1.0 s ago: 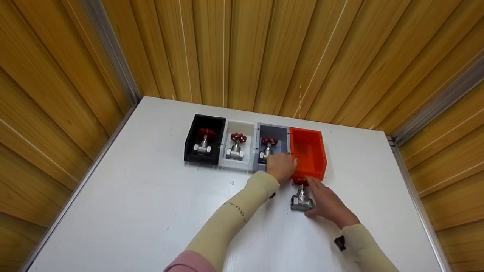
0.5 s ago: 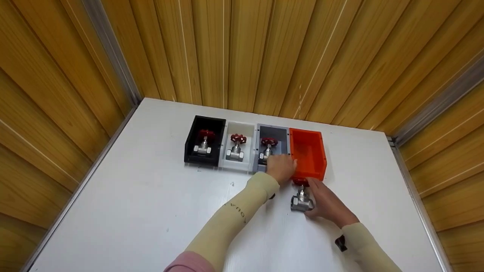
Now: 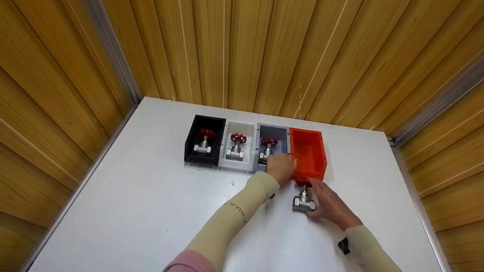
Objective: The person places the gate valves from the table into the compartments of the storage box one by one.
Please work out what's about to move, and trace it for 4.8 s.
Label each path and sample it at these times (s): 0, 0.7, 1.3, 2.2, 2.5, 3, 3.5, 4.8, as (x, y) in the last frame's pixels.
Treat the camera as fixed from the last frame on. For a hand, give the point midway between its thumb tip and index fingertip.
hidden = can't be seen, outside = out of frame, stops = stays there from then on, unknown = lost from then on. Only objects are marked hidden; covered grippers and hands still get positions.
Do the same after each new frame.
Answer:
silver gate valve with red handwheel: (304, 197) (307, 192) (309, 181) (309, 171) (308, 168) (308, 163) (308, 159) (305, 155)
right hand: (311, 197) (313, 193) (316, 183) (316, 173) (316, 170) (315, 165) (315, 161) (309, 157)

